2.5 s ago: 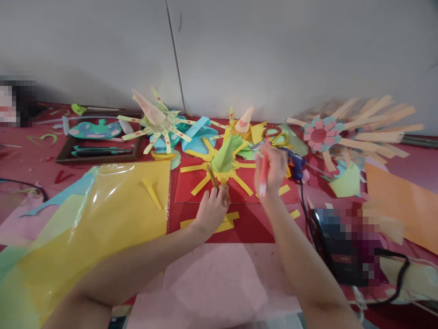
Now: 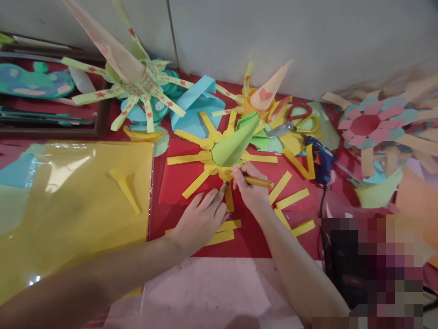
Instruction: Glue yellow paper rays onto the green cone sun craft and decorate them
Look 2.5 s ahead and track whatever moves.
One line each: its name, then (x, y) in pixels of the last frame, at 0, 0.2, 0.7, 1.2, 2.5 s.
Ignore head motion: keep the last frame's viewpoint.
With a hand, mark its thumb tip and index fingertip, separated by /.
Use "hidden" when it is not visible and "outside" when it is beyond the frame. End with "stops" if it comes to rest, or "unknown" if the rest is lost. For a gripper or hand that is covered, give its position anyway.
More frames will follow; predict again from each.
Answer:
yellow pen: (253, 181) (256, 180) (259, 182) (266, 189) (262, 189)
left hand: (226, 210)/(219, 209) (226, 210)/(220, 208) (227, 210)/(219, 208) (230, 213)/(222, 210) (231, 218)/(226, 211)
right hand: (234, 167)/(241, 183) (235, 167)/(241, 183) (238, 169)/(246, 185) (246, 171)/(246, 184) (241, 175)/(248, 192)

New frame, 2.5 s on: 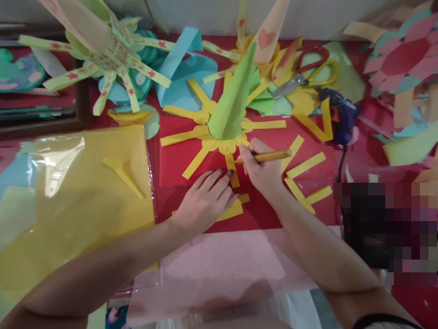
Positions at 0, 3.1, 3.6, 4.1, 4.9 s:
yellow pen: (266, 157) (273, 168) (268, 172) (266, 170) (269, 175)
left hand: (234, 193)/(229, 187) (240, 196)/(236, 188) (239, 199)/(232, 194) (238, 201)/(232, 198) (238, 204)/(233, 203)
right hand: (240, 145)/(250, 163) (257, 157)/(249, 169) (256, 158)/(256, 173) (248, 155)/(247, 173) (244, 160)/(254, 177)

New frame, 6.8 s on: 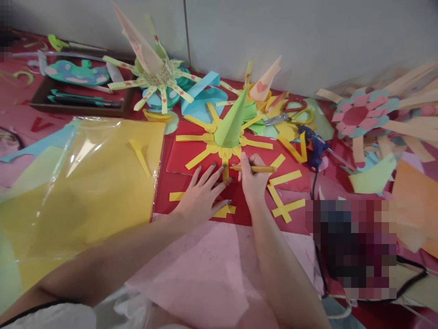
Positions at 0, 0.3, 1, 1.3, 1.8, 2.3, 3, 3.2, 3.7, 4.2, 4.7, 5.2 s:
yellow pen: (256, 169) (256, 169) (253, 169) (249, 171) (250, 171) (248, 173) (247, 172) (247, 172) (251, 172) (255, 171) (248, 171) (250, 171)
left hand: (227, 199)/(230, 181) (226, 192)/(227, 177) (219, 187)/(222, 176) (216, 185)/(221, 176) (216, 184)/(221, 177) (216, 185)/(222, 175) (216, 185)/(222, 175) (216, 185)/(222, 175) (215, 185)/(222, 176) (216, 185)/(223, 176) (216, 186)/(222, 182) (217, 185)/(223, 182)
right hand: (244, 153)/(247, 170) (242, 154)/(246, 171) (239, 156)/(243, 172) (235, 158)/(241, 174) (239, 159)/(244, 174) (235, 161)/(242, 176) (234, 159)/(240, 174) (234, 159)/(240, 174) (239, 162)/(246, 176) (240, 161)/(246, 176) (234, 160)/(239, 175) (237, 162)/(245, 175)

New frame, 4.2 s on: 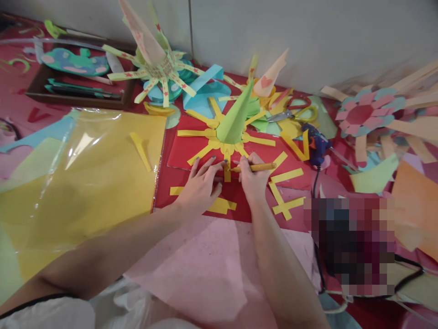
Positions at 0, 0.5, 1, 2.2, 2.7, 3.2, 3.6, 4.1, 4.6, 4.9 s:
yellow pen: (257, 167) (250, 168) (252, 167) (253, 172) (259, 176) (253, 161) (245, 161) (241, 158) (239, 159) (243, 160)
yellow paper sun with green cone: (230, 131) (230, 131) (230, 131) (227, 132) (221, 133) stops
left hand: (217, 181)/(224, 172) (217, 182)/(223, 178) (218, 181)/(224, 178) (211, 166)/(212, 150) (218, 183)/(225, 171) (221, 191)/(221, 171) stops
right hand: (242, 157)/(248, 172) (236, 156)/(241, 171) (238, 158)/(246, 172) (241, 159)/(244, 157) (251, 157)/(242, 152) (239, 144)/(238, 156) (232, 145)/(235, 159) (228, 147)/(232, 160) (228, 147)/(231, 160) (230, 148)/(234, 162)

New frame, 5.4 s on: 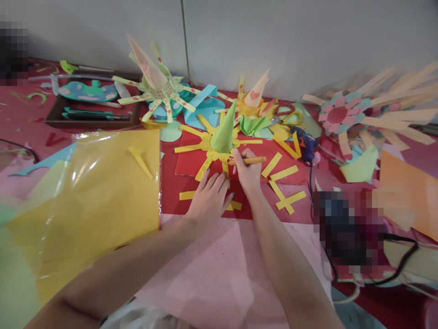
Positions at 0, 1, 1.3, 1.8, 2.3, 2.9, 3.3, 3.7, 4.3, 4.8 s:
yellow pen: (249, 161) (251, 161) (259, 165) (262, 167) (258, 167) (257, 167) (246, 165) (241, 169) (248, 170) (255, 165)
translucent pen cap: hidden hidden hidden hidden hidden hidden (219, 176) (218, 173) (220, 175) (236, 171)
left hand: (231, 191)/(228, 179) (230, 190)/(229, 181) (234, 195)/(232, 193) (230, 190)/(225, 189) (214, 180)/(217, 176) (207, 183)/(204, 182) (223, 174)/(219, 173) (223, 174)/(217, 174) (221, 177)/(214, 176) (216, 170)/(219, 166)
right hand: (235, 150)/(240, 164) (238, 153)/(242, 166) (244, 156)/(249, 169) (249, 154)/(251, 169) (247, 154)/(244, 161) (253, 156)/(249, 155) (241, 163)/(242, 161) (230, 169)/(233, 168) (224, 173)/(228, 174) (250, 158)/(247, 167)

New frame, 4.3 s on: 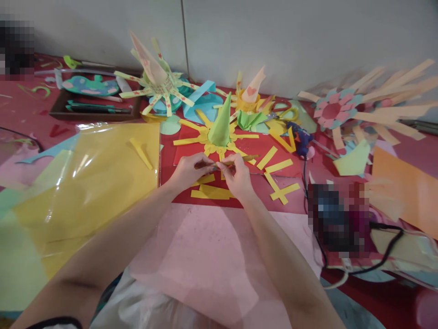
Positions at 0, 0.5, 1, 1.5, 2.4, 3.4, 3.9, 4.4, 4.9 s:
yellow pen: (242, 160) (249, 156) (245, 150) (248, 161) (243, 161) (242, 161) (240, 163) stops
translucent pen cap: (216, 165) (232, 162) (231, 146) (263, 176) (264, 161) (263, 161) (261, 160) stops
left hand: (217, 167)/(210, 167) (212, 161)/(216, 159) (214, 164)/(219, 158) (219, 175)/(222, 172) (217, 174)/(217, 176) (217, 174)/(216, 177) stops
right hand: (219, 163)/(223, 164) (244, 149)/(242, 159) (233, 153)/(246, 150) (244, 151)/(231, 151) (229, 150)/(236, 161) (230, 153)/(237, 164) (226, 154)/(236, 165) stops

